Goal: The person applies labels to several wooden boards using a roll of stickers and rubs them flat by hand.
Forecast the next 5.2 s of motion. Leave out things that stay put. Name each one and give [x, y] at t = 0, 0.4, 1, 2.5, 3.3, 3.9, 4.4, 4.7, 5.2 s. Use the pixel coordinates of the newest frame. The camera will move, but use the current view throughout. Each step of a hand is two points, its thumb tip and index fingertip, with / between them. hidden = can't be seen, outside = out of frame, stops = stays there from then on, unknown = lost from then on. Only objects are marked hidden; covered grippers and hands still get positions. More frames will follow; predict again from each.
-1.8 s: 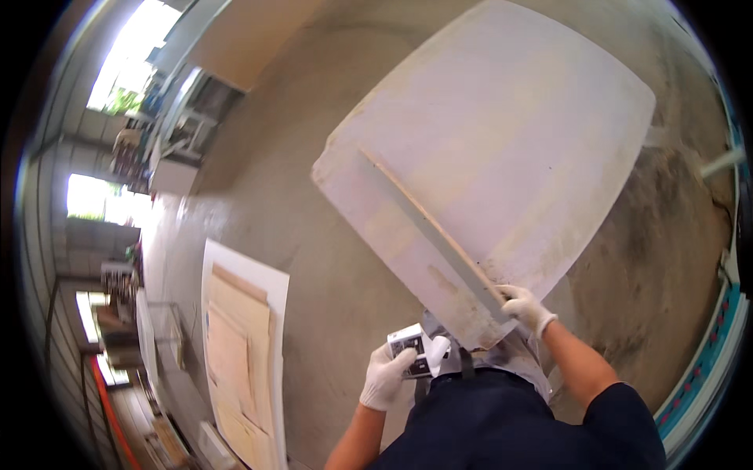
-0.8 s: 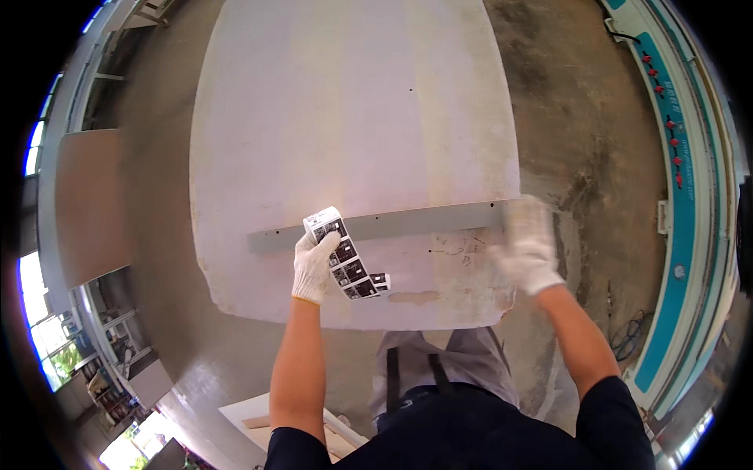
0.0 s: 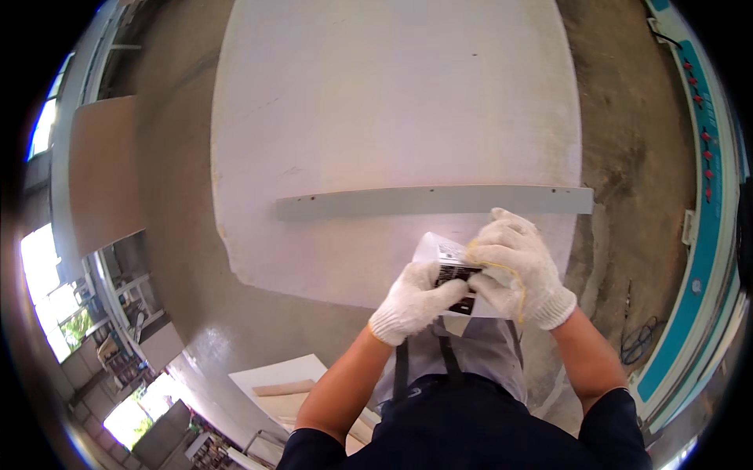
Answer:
long narrow gray board: [433, 201] [433, 201] [433, 201] [433, 201] [378, 225] [518, 361] hidden hidden hidden
strip of sticker labels: [452, 277] [455, 286] [390, 227] [374, 215] [368, 297] [659, 260] [742, 223] hidden hidden
white label sticker: [453, 253] [460, 266] [503, 172] [457, 209] [457, 209] [457, 209] hidden hidden hidden
left hand: [463, 284]/[473, 284] [463, 298]/[475, 292] [382, 218]/[387, 202] [370, 201]/[375, 186] [375, 310]/[384, 295] [664, 272]/[670, 232] unknown
right hand: [482, 276]/[470, 258] [485, 269]/[483, 264] [521, 179]/[523, 178] [490, 241]/[480, 202] [548, 243]/[550, 210] [593, 326]/[590, 318] [727, 273]/[722, 256] unknown

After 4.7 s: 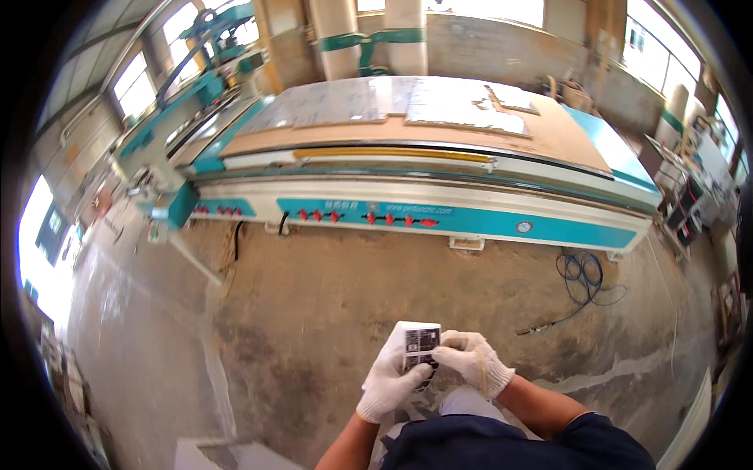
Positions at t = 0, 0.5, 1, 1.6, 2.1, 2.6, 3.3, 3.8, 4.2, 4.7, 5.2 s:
strip of sticker labels: [420, 350] [430, 196] [422, 141] [408, 117] [410, 122] [415, 110] [422, 106] [425, 103] [421, 101] [403, 114] [387, 125]
black label sticker: hidden [432, 171] [418, 119] [431, 91] [468, 95] [459, 96] [447, 98] stops
black label sticker: hidden hidden hidden hidden hidden hidden [421, 97] [424, 91] [419, 93] [388, 90] [403, 91]
left hand: [427, 364]/[429, 348] [432, 197]/[437, 196] [423, 136]/[428, 138] [407, 116]/[411, 119] [410, 118]/[411, 126] [416, 108]/[418, 112] [423, 104]/[426, 107] [426, 103]/[430, 105] [422, 100]/[425, 103] [402, 113]/[405, 116] [384, 123]/[386, 128]
right hand: [431, 355]/[428, 356] [466, 195]/[465, 178] [426, 129]/[423, 123] [435, 96]/[434, 97] [464, 97]/[465, 98] [441, 108]/[445, 102] [427, 103]/[428, 107] [431, 99]/[428, 90] [424, 101]/[422, 96] [391, 93]/[390, 96] [402, 93]/[402, 92]

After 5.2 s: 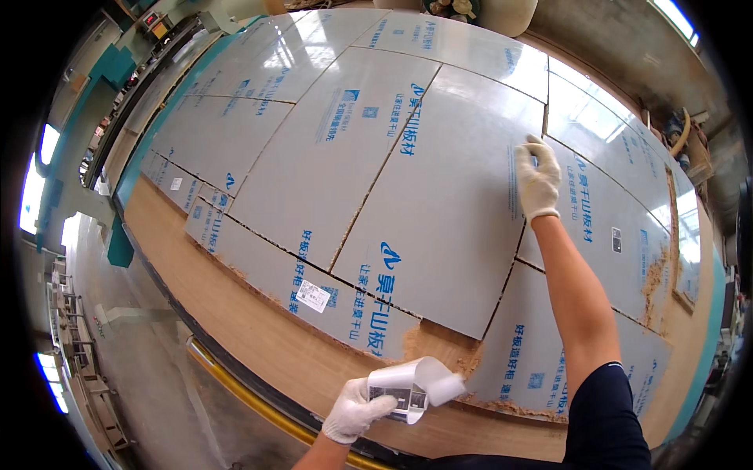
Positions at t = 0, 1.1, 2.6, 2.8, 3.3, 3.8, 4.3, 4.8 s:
strip of sticker labels: [404, 391] [384, 430] [252, 291] [265, 294] [243, 295] [206, 290] [178, 326] [164, 280]
black label sticker: [524, 147] [464, 187] stops
black label sticker: hidden [380, 443] [240, 232] [232, 184] [314, 150] [319, 155] stops
black label sticker: hidden hidden hidden hidden hidden hidden [154, 307] [147, 256]
left hand: [394, 402]/[404, 378] [388, 451]/[398, 424] [246, 294]/[265, 284] [255, 302]/[273, 294] [232, 298]/[248, 288] [198, 286]/[214, 272] [178, 333]/[187, 326] [163, 274]/[172, 273]
right hand: [516, 149]/[517, 143] [401, 450]/[400, 435] [260, 231]/[262, 233] [255, 179]/[260, 176] [330, 167]/[331, 156] [293, 242]/[311, 218] [181, 330]/[180, 309] [163, 267]/[162, 255]

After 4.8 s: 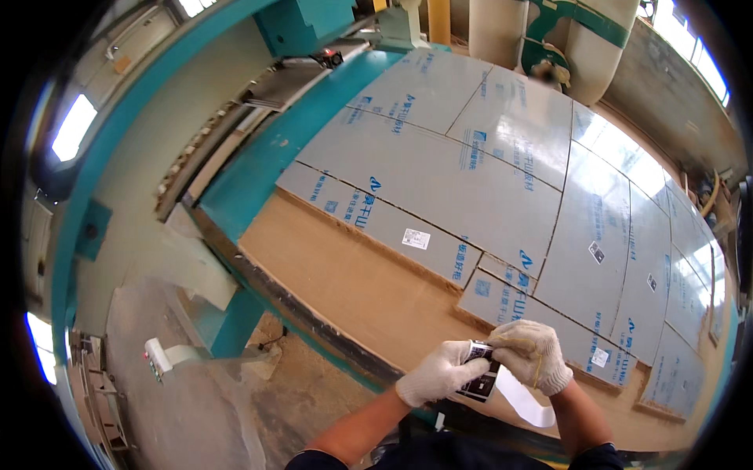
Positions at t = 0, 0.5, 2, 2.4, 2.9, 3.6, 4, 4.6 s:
strip of sticker labels: [480, 372] [421, 338] [426, 273] [501, 345] [615, 453] [651, 460] [666, 425] [666, 447]
black label sticker: [480, 350] [494, 204] [463, 186] [463, 186] [463, 186] [463, 186] [463, 186] hidden
left hand: [485, 367]/[497, 362] [413, 345]/[427, 341] [427, 269]/[435, 264] [507, 355]/[511, 348] [626, 448]/[623, 449] [659, 456]/[655, 457] [673, 419]/[671, 416] [666, 449]/[666, 449]
right hand: [491, 359]/[493, 345] [497, 220]/[496, 215] [459, 275]/[459, 265] [513, 357]/[516, 352] [620, 450]/[636, 437] [662, 453]/[666, 450] [680, 416]/[685, 410] unknown

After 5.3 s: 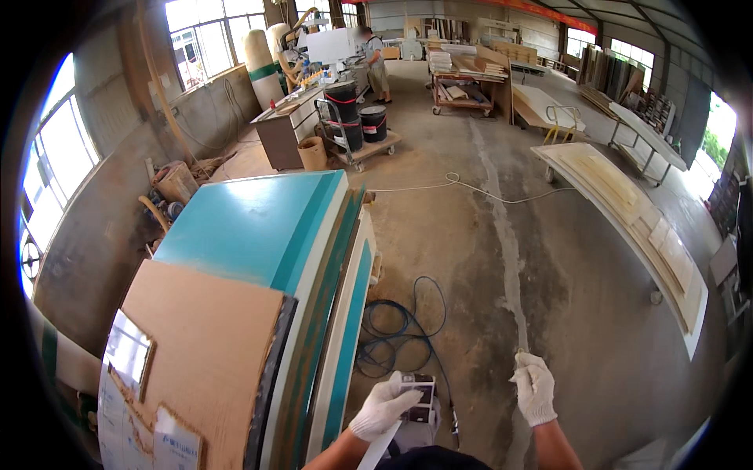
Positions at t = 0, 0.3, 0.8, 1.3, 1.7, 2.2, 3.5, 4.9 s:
strip of sticker labels: [414, 399] [456, 284] [424, 174] [351, 126] [296, 132] [231, 146] [123, 232] [98, 359]
black label sticker: hidden hidden hidden hidden hidden [224, 138] [116, 230] hidden
left hand: [417, 393]/[425, 390] [462, 276]/[462, 278] [425, 168]/[427, 171] [348, 127]/[348, 126] [297, 130]/[295, 131] [233, 144]/[230, 145] [121, 231]/[120, 236] [97, 360]/[100, 365]
right hand: [521, 373]/[517, 373] [547, 380]/[550, 376] [517, 242]/[520, 251] [471, 195]/[468, 197] [354, 143]/[354, 144] [239, 128]/[233, 128] [117, 235]/[118, 236] unknown

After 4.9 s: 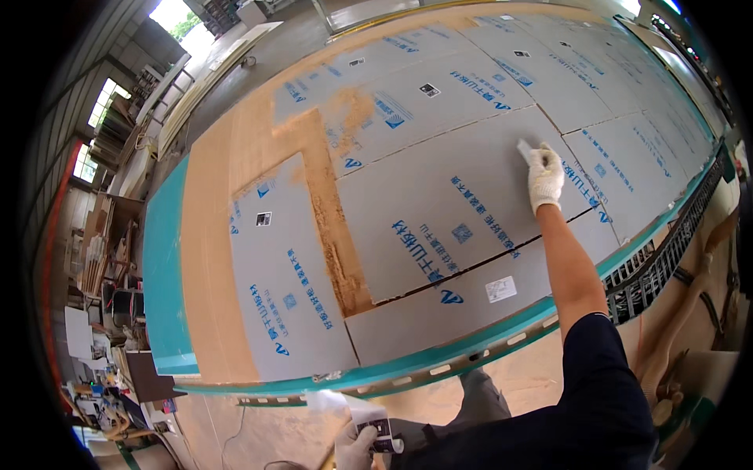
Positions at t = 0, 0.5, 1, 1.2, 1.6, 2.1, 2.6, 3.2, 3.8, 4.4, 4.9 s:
strip of sticker labels: [371, 428] [433, 389] [477, 340] [532, 312] [628, 261] [644, 235] [617, 279] [637, 269] [689, 238] [717, 229] [708, 198]
black label sticker: [526, 150] [449, 181] [465, 187] stops
black label sticker: hidden hidden [480, 342] [550, 298] [648, 236] [652, 188] [642, 134] [630, 153] [635, 157] stops
black label sticker: hidden hidden hidden hidden hidden hidden hidden hidden [687, 231] [721, 224] [692, 158]
left hand: [375, 429]/[382, 418] [429, 390]/[438, 376] [479, 344]/[485, 326] [541, 326]/[547, 316] [630, 258]/[631, 253] [649, 244]/[647, 238] [623, 283]/[613, 273] [641, 269]/[635, 259] [694, 249]/[691, 238] [721, 233]/[718, 234] [715, 210]/[711, 202]
right hand: [512, 150]/[518, 150] [456, 222]/[456, 187] [499, 353]/[489, 350] [556, 313]/[547, 309] [637, 253]/[631, 238] [643, 198]/[636, 198] [640, 134]/[638, 135] [625, 187]/[623, 161] [695, 246]/[690, 246] [727, 227]/[726, 216] [694, 155]/[691, 159]

